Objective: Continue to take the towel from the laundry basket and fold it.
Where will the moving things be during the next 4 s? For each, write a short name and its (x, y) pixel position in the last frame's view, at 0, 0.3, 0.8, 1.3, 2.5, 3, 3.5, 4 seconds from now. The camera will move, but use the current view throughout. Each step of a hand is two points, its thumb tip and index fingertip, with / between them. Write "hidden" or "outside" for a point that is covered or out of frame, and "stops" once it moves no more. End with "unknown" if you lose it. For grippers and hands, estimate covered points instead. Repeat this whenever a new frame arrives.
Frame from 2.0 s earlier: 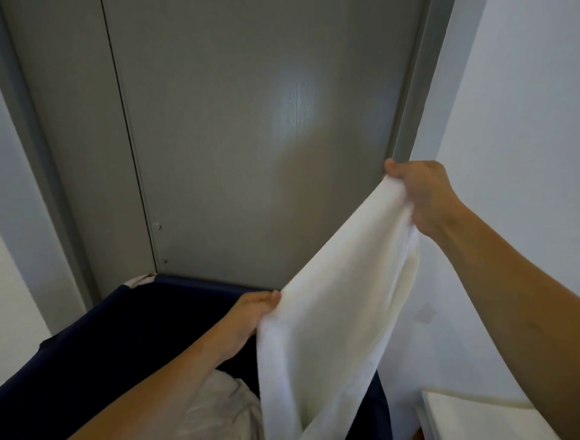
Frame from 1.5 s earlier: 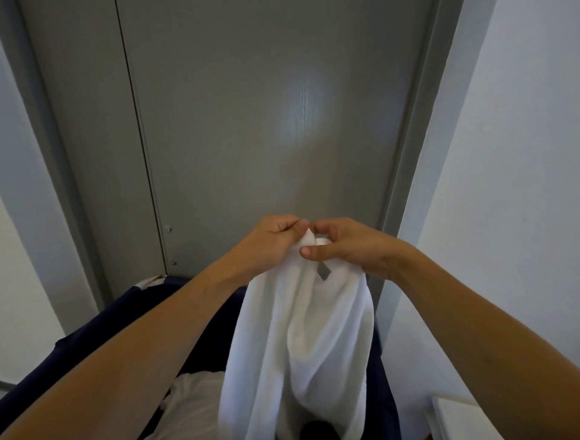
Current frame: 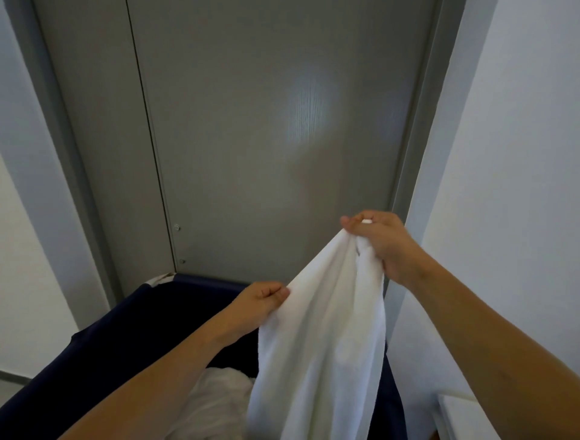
white towel: (324, 340) (321, 344) (305, 353) (316, 351) (306, 366) (314, 364) (301, 378) (285, 386)
left hand: (293, 288)/(283, 309) (267, 269)/(260, 287) (318, 251)/(319, 268) (281, 263)/(272, 284) (305, 284)/(300, 300) (250, 302)/(260, 306) (276, 303)/(281, 309) (233, 314)/(236, 325)
right hand: (339, 217)/(348, 230) (351, 227)/(360, 242) (317, 260)/(321, 269) (333, 262)/(335, 263) (307, 287)/(314, 299) (352, 268)/(358, 283) (313, 295)/(316, 305) (333, 310)/(336, 320)

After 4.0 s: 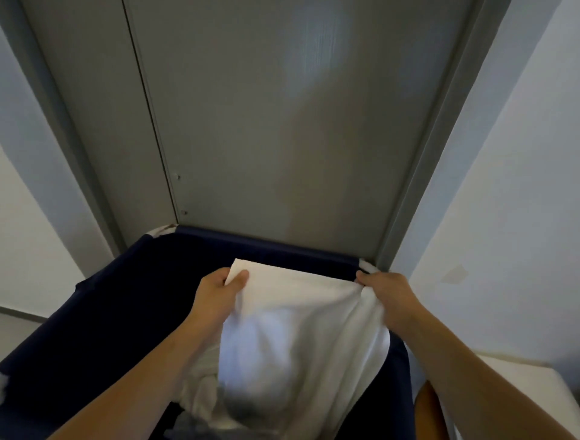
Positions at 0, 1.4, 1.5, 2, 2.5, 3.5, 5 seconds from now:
white towel: (299, 345) (282, 424) (282, 422) (299, 387) (279, 311) (269, 333) (275, 355)
left hand: (244, 273)/(247, 283) (283, 408)/(287, 398) (281, 396)/(287, 391) (289, 312)/(300, 321) (254, 171)/(269, 183) (191, 210)/(209, 216) (289, 240)/(301, 240)
right hand: (351, 271)/(353, 281) (286, 402)/(288, 403) (288, 395)/(289, 397) (291, 343)/(293, 340) (279, 288)/(290, 296) (311, 297)/(326, 306) (290, 309)/(300, 311)

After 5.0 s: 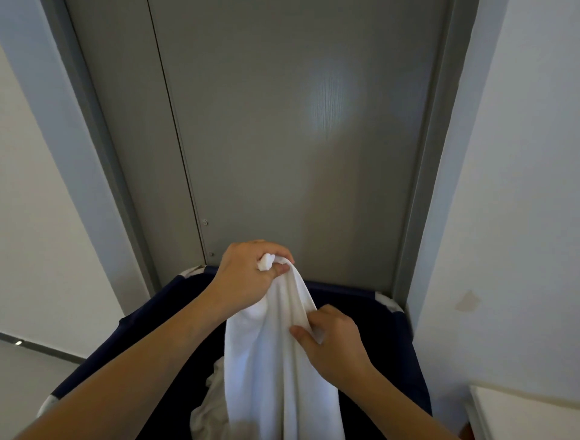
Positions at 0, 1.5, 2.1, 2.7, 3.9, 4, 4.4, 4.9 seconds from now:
white towel: (276, 363) (299, 388) (286, 373) (258, 375) (261, 379) (268, 381) (300, 372) (308, 341)
left hand: (286, 264)/(293, 263) (302, 311)/(300, 312) (265, 286)/(263, 291) (248, 304)/(236, 298) (302, 326)/(306, 322) (304, 325)/(312, 319) (319, 320)/(323, 305) (299, 272)/(299, 260)
right hand: (291, 325)/(302, 329) (306, 344)/(314, 338) (343, 378)/(340, 356) (321, 389)/(314, 363) (299, 335)/(296, 332) (304, 329)/(304, 327) (313, 309)/(318, 311) (321, 403)/(341, 401)

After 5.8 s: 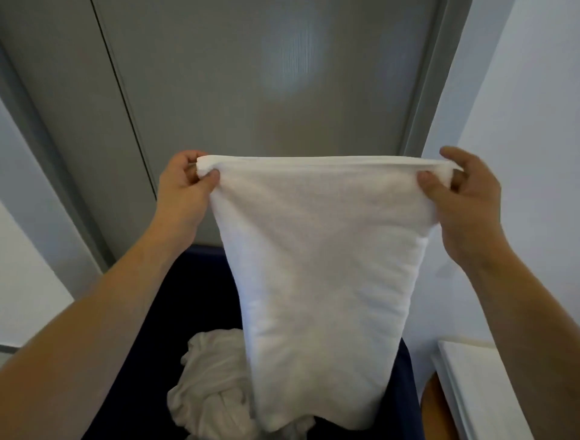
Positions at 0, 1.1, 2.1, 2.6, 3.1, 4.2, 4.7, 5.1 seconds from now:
white towel: (322, 281) (315, 296) hidden outside outside outside outside (549, 432)
left hand: (215, 172)/(210, 162) (214, 201)/(215, 200) unknown
right hand: (422, 172)/(433, 163) (397, 218)/(396, 235) unknown

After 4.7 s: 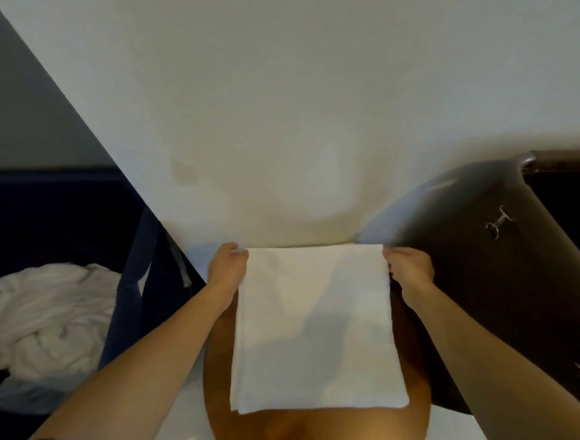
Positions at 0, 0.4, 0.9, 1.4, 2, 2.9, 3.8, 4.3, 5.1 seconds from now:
stack of folded white towels: (302, 276) (302, 276) (314, 319) (314, 320) (312, 302) (309, 307) (309, 307) (312, 303) (321, 343)
left hand: (243, 247)/(237, 243) (254, 357)/(236, 364) (250, 344)/(257, 350) (266, 316)/(270, 320) (264, 311)/(254, 297) (294, 351)/(276, 323) (288, 277)/(275, 256) (268, 318)/(256, 306) (279, 370)/(273, 376)
right hand: (381, 250)/(384, 252) (378, 368)/(389, 370) (394, 336)/(374, 337) (365, 290)/(355, 295) (363, 280)/(360, 277) (336, 341)/(351, 318) (330, 270)/(344, 253) (365, 316)/(375, 322) (389, 355)/(383, 358)

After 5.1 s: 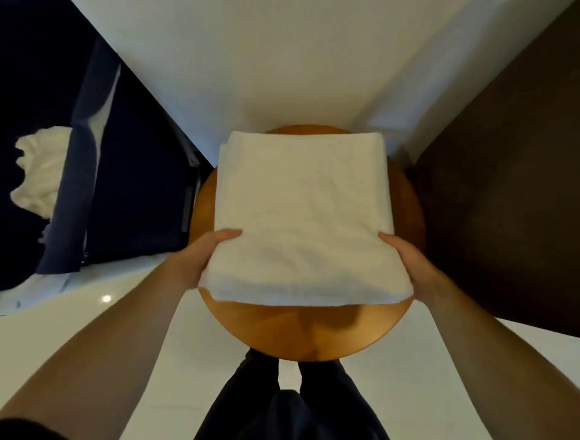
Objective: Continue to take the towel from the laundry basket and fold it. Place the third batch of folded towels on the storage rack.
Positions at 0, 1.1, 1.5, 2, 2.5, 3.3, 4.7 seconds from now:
stack of folded white towels: (306, 220) (302, 252) (278, 278) outside outside outside outside
left hand: (246, 232)/(244, 239) (256, 208)/(252, 206) (227, 216)/(214, 157) outside unknown
right hand: (376, 235)/(371, 241) (358, 207)/(357, 206) (338, 265)/(407, 222) outside unknown

